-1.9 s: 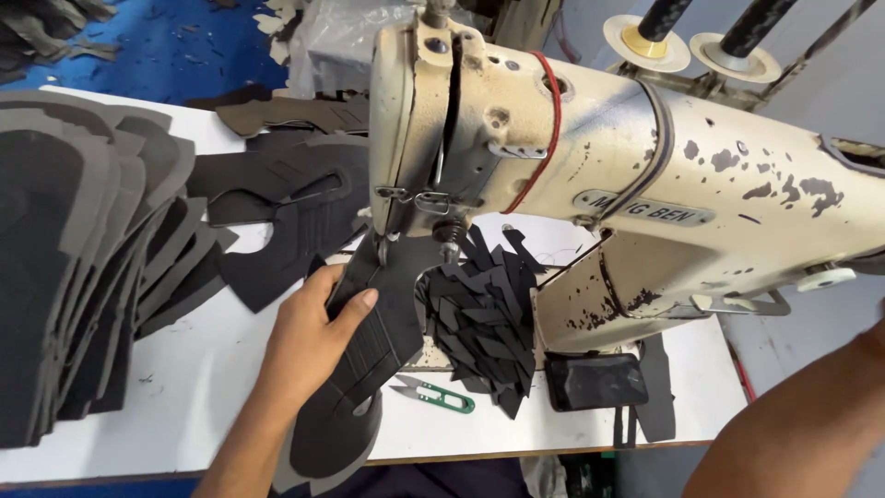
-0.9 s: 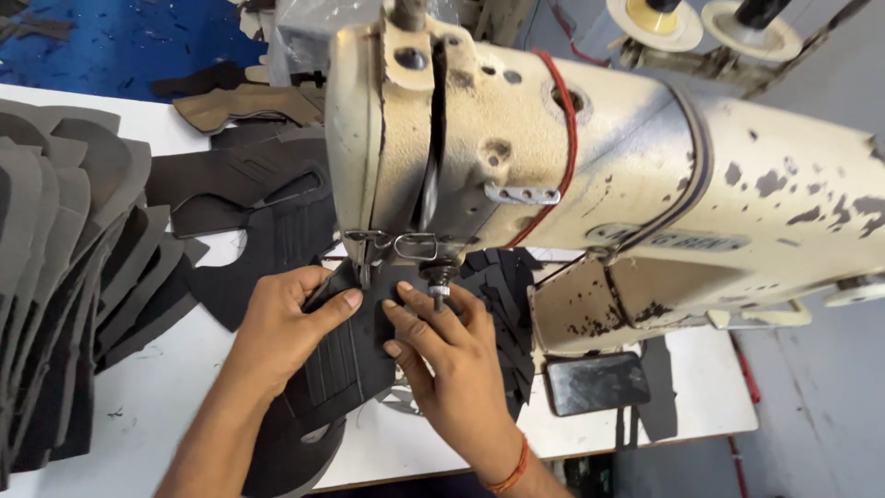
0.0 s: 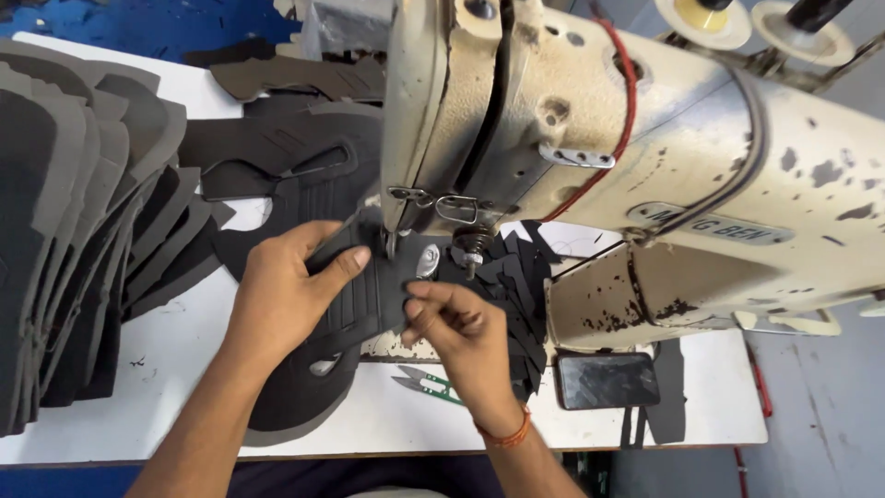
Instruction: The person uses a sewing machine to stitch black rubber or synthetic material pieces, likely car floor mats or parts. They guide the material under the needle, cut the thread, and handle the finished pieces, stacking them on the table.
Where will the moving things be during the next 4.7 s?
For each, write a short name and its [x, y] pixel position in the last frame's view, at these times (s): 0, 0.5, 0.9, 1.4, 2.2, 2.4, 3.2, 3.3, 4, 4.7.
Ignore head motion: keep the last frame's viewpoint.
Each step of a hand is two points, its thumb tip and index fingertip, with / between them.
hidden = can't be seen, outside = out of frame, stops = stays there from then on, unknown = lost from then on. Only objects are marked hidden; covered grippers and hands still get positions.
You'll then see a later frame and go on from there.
black shoe upper with grey edge: [336, 318] [339, 286] [303, 273] [325, 220] [336, 195] [326, 201] [332, 200] [331, 193] stops
black shoe upper with grey edge: [21, 221] [21, 221] [21, 221] [21, 221] [21, 221] [21, 221] [21, 221] [21, 221] [21, 221] outside
left hand: [369, 256]/[355, 243] [374, 219]/[360, 203] [391, 306]/[386, 295] [378, 253]/[378, 261] [385, 232]/[377, 247] [384, 229]/[372, 242] [370, 241]/[368, 248] [324, 250]/[316, 242] [134, 233]/[102, 210] outside
right hand: [413, 309]/[409, 289] [415, 282]/[414, 272] [408, 277]/[411, 260] [421, 355]/[418, 326] [441, 328]/[418, 274] [442, 315]/[415, 268] [704, 307]/[764, 325] [700, 322]/[766, 330] [469, 369]/[470, 364] [468, 381]/[471, 365]

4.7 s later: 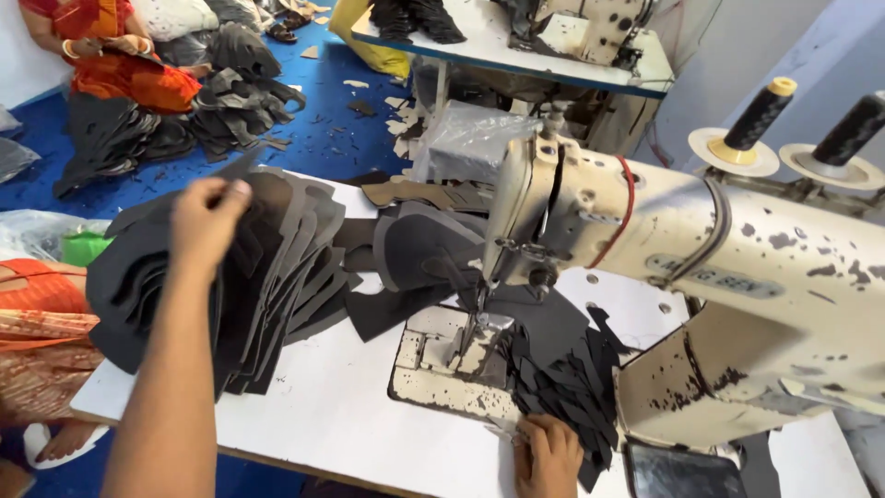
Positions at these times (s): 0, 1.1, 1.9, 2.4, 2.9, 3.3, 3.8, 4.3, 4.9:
black shoe upper with grey edge: [221, 235] [420, 461] [484, 421] [510, 448] [494, 465] [490, 465] [518, 393] [478, 362] [476, 359]
small black strip: hidden [587, 359] [479, 436] [488, 447] [488, 467] [483, 461] [496, 349] hidden hidden
left hand: [248, 191]/[230, 190] [408, 494]/[396, 475] [464, 450]/[469, 426] [474, 471]/[474, 439] [471, 495]/[475, 472] [473, 481]/[477, 466] [494, 367]/[489, 366] [470, 313]/[471, 316] [466, 311]/[468, 310]
right hand: [521, 439]/[524, 423] [579, 366]/[595, 364] [492, 464]/[504, 445] [495, 482]/[501, 443] [499, 490]/[506, 468] [494, 486]/[501, 466] [511, 372]/[513, 348] [497, 316]/[494, 295] [522, 333]/[524, 315]

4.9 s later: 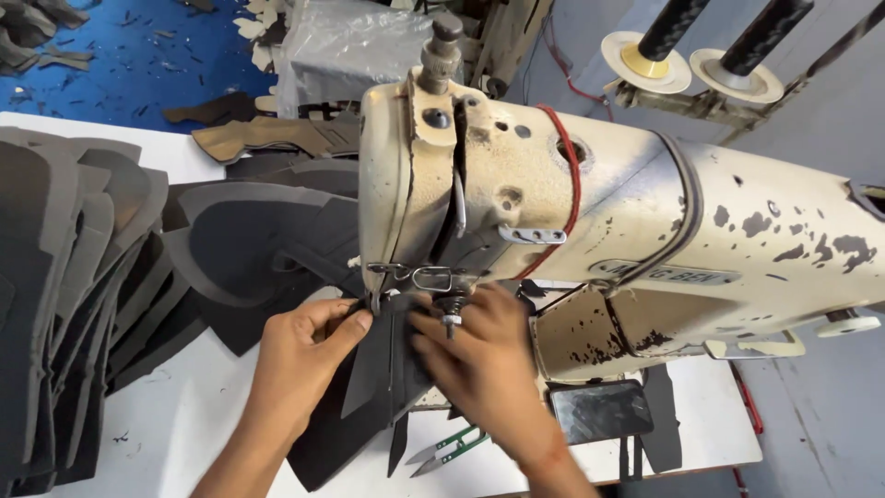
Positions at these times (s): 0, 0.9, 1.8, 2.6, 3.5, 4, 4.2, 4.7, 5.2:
black shoe upper with grey edge: [283, 252] [283, 252] [283, 252] [283, 252] [283, 252] [283, 252] [283, 252] [283, 252] [243, 419]
black shoe upper with grey edge: [390, 367] [385, 397] [385, 331] [358, 310] [350, 332] [354, 331] [357, 333] [264, 365] [264, 365]
green thread snips: [451, 448] [451, 448] [451, 448] [451, 448] [451, 448] [451, 448] [451, 448] [441, 458] [443, 416]
left hand: [366, 317]/[369, 312] [374, 319]/[372, 322] [367, 333]/[362, 321] [364, 296]/[366, 280] [365, 290]/[353, 289] [368, 287]/[353, 286] [370, 285]/[355, 282] [380, 452]/[401, 397] [267, 446]/[261, 433]
right hand: [440, 344]/[440, 323] [390, 371]/[407, 335] [391, 356]/[400, 314] [390, 312]/[395, 303] [392, 356]/[394, 315] [389, 351]/[392, 310] [387, 351]/[393, 310] [453, 456]/[447, 421] [442, 411]/[439, 408]

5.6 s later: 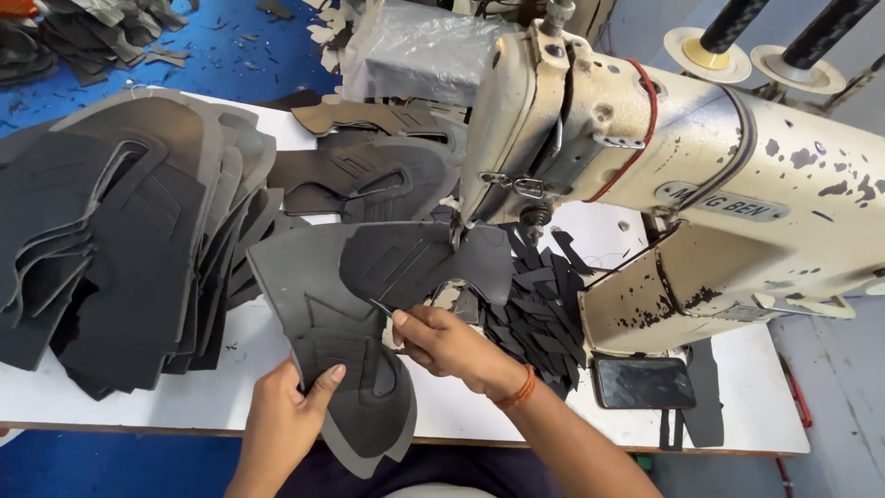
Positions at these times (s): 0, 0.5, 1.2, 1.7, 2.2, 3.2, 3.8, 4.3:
black shoe upper with grey edge: [339, 346] [277, 161] [417, 156] stops
black shoe upper with grey edge: [404, 252] [404, 252] [451, 272] [445, 263] [445, 256] [407, 222] [413, 179] [400, 181]
green thread snips: [398, 321] [457, 365] [463, 352] stops
left hand: [343, 370]/[323, 371] [182, 149]/[194, 124] [434, 265]/[409, 254] [433, 242]/[417, 238] [437, 233]/[424, 222] [439, 265]/[441, 272] [432, 219]/[441, 224] [425, 222]/[434, 222]
right hand: [399, 316]/[405, 347] [445, 371]/[454, 362] [468, 297]/[474, 253] [466, 285]/[471, 246] [465, 304]/[470, 256] [450, 272]/[475, 240] [483, 283]/[464, 248] [667, 266]/[674, 264]

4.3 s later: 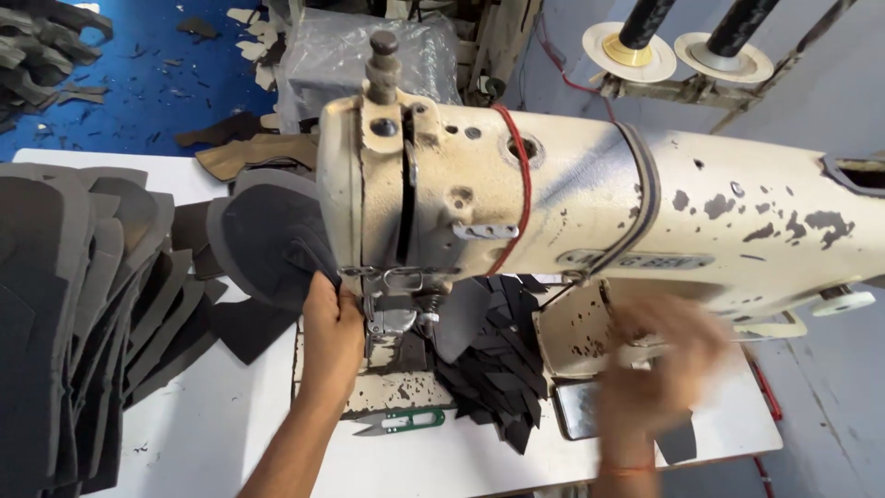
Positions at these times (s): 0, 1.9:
black shoe upper with grey edge: [297, 256] [344, 268]
black shoe upper with grey edge: [30, 318] outside
left hand: [349, 281]/[360, 280] [62, 349]/outside
right hand: [616, 313]/[622, 313] [478, 431]/[475, 394]

